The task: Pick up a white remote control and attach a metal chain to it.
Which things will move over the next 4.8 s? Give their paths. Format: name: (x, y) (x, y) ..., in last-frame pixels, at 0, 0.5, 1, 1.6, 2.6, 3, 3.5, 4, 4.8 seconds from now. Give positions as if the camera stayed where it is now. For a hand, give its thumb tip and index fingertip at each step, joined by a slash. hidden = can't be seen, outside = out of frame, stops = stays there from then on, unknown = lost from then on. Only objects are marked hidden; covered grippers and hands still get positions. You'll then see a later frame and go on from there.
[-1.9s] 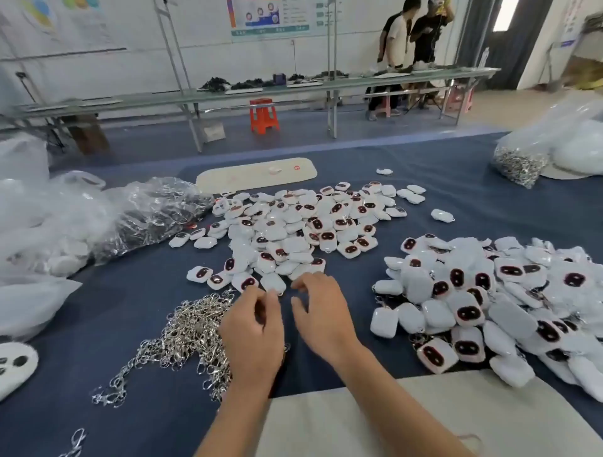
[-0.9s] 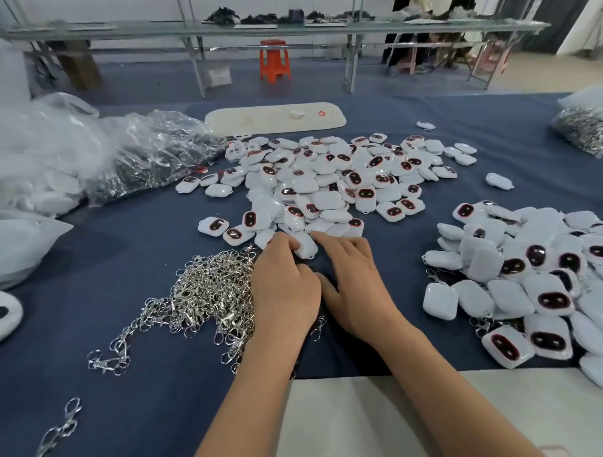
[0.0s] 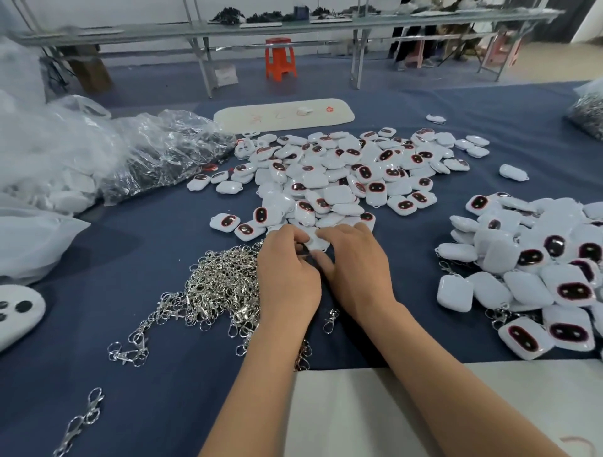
white remote control fob: (316, 240) (313, 240) (332, 253) (340, 260) (329, 262) (332, 263) (323, 259) (350, 269) (393, 268)
metal chain clasp: (331, 321) (330, 319) (367, 259) (361, 257) (360, 260) (361, 256) (351, 254) (337, 247) (356, 268)
left hand: (291, 266)/(308, 240) (310, 267)/(327, 237) (313, 231)/(323, 253) (371, 256)/(347, 266) (354, 255)/(359, 257) (356, 255)/(359, 259) (345, 245)/(350, 247) (332, 243)/(335, 245) (349, 256)/(354, 260)
right hand: (317, 246)/(320, 236) (328, 328)/(330, 314) (373, 247)/(375, 257) (368, 253)/(368, 252) (364, 253)/(361, 256) (365, 256)/(357, 255) (353, 265)/(355, 269) (353, 267)/(361, 273) (362, 257)/(355, 254)

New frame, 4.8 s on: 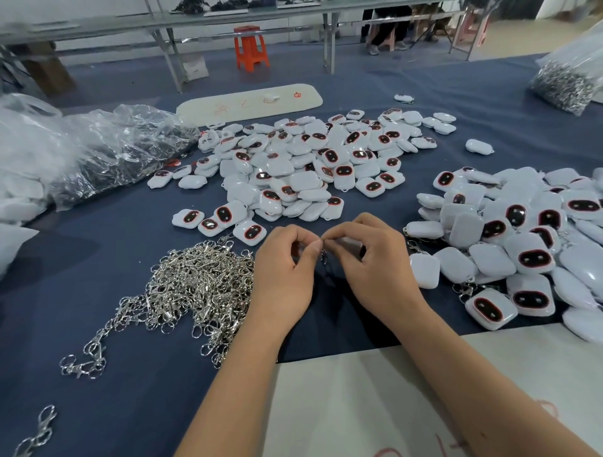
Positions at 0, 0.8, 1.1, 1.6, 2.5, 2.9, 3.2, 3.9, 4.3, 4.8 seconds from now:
white remote control fob: (361, 252) (363, 245) (364, 245) (360, 249) (360, 230) (356, 234) (357, 240) stops
metal chain clasp: (323, 254) (327, 246) (328, 243) (321, 252) (332, 264) stops
left hand: (316, 243)/(320, 246) (319, 242)/(327, 241) (318, 240)/(326, 241) (310, 241)/(319, 244) (318, 250)/(327, 256) stops
right hand: (329, 242)/(321, 240) (329, 238)/(324, 237) (330, 238)/(325, 238) (328, 244)/(324, 243) (342, 227)/(355, 215) (343, 226)/(341, 234) (348, 237)/(339, 241) stops

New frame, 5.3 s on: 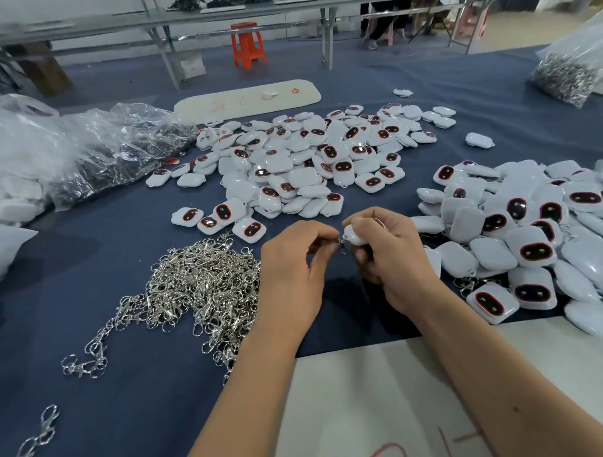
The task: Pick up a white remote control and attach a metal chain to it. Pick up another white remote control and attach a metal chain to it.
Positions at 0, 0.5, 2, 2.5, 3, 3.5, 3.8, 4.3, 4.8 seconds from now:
white remote control fob: (361, 232) (355, 235) (342, 218) (338, 221) (344, 218) (376, 217) (395, 216) stops
metal chain clasp: (341, 245) (332, 256) (330, 233) (316, 225) (306, 237) (373, 217) (412, 205) stops
white remote control fob: (250, 230) (250, 230) (250, 230) (250, 230) (250, 230) (250, 230) (253, 227) (321, 242) (342, 247)
left hand: (331, 242)/(337, 235) (321, 243)/(329, 246) (327, 228)/(326, 221) (312, 228)/(311, 224) (313, 232)/(319, 226) (303, 244)/(297, 216) (292, 252)/(268, 223) (273, 256)/(265, 237) (277, 247)/(288, 231)
right hand: (356, 228)/(344, 231) (347, 230)/(342, 235) (355, 210)/(335, 209) (343, 215)/(330, 212) (349, 211)/(337, 211) (396, 202)/(438, 182) (343, 221)/(355, 193) (318, 254)/(310, 226) (339, 255)/(323, 235)

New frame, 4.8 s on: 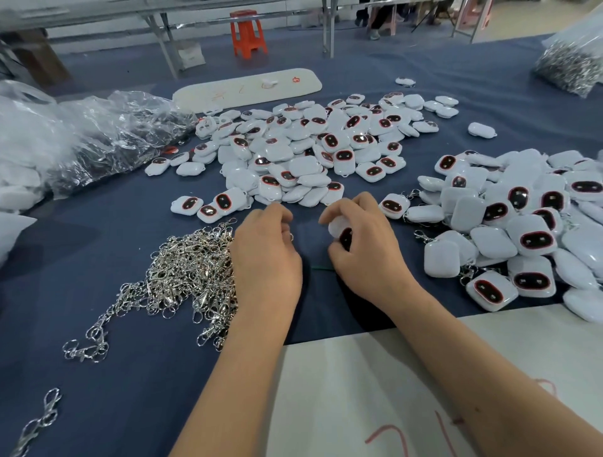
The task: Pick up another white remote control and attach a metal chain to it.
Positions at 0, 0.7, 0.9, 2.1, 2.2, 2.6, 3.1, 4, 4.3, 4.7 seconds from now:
white remote control fob: (342, 234) (359, 224) (366, 220) (360, 221) (360, 222) (358, 223) (355, 227) (359, 225) (363, 224) (363, 218)
metal chain clasp: (290, 236) (322, 224) (331, 214) (322, 223) (323, 223) (324, 227) (319, 235) (325, 230) stops
left hand: (277, 235)/(288, 219) (316, 223)/(309, 211) (330, 231)/(330, 219) (316, 225)/(320, 220) (317, 226)/(322, 220) (317, 223)/(327, 221) (312, 224)/(322, 226) (316, 215)/(324, 221) (317, 212)/(322, 219) (302, 233)/(314, 233)
right hand: (338, 244)/(323, 223) (329, 218)/(324, 222) (336, 209)/(331, 214) (330, 217)/(326, 222) (330, 218)/(326, 223) (329, 218)/(324, 224) (330, 223)/(323, 223) (329, 223)/(325, 224) (332, 220)/(327, 220) (345, 217)/(357, 196)

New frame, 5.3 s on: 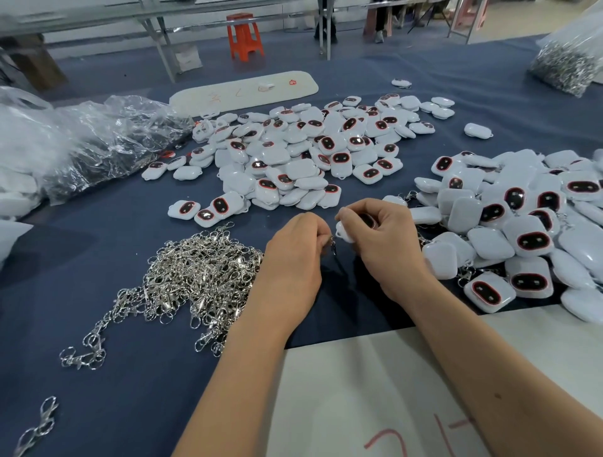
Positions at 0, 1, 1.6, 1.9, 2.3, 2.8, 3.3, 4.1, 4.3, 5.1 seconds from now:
white remote control fob: (352, 227) (355, 226) (352, 227) (353, 227) (338, 225) (334, 213) (332, 218) (336, 211) stops
metal chain clasp: (333, 243) (335, 246) (338, 234) (329, 242) (317, 246) (315, 228) (313, 235) (311, 219) (315, 229) (302, 221)
left hand: (318, 235)/(325, 240) (315, 245)/(329, 240) (330, 234)/(338, 232) (317, 236)/(324, 241) (308, 236)/(314, 240) (304, 218)/(302, 215) (299, 234)/(312, 233) (305, 222)/(312, 218) (305, 231)/(318, 227) (305, 226)/(301, 217)
right hand: (343, 210)/(336, 222) (346, 213)/(344, 228) (347, 211)/(344, 226) (343, 209)/(340, 225) (327, 230)/(327, 218) (325, 221)/(324, 204) (325, 222)/(324, 214) (336, 211)/(326, 203) stops

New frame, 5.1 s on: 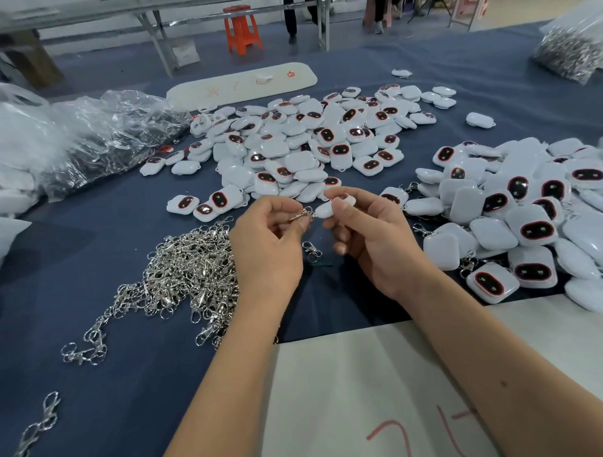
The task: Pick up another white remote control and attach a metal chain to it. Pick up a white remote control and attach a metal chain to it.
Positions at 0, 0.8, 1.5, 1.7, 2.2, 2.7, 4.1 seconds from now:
white remote control fob: (334, 205) (398, 188) (415, 199) stops
white remote control fob: (331, 185) (331, 185) (331, 185) (331, 185) (331, 185) (328, 198) (312, 198)
metal chain clasp: (312, 251) hidden hidden hidden (313, 239) (318, 234) (329, 214)
left hand: (305, 219)/(300, 210) (317, 234)/(314, 224) (316, 238)/(317, 221) (317, 222)/(311, 213) (289, 220)/(296, 211) (328, 237)/(316, 220) (309, 234)/(308, 209)
right hand: (333, 205)/(324, 199) (375, 184)/(392, 179) (357, 203)/(352, 191) (330, 210)/(319, 208) (323, 225)/(320, 213) (327, 212)/(330, 173) (336, 219)/(333, 226)

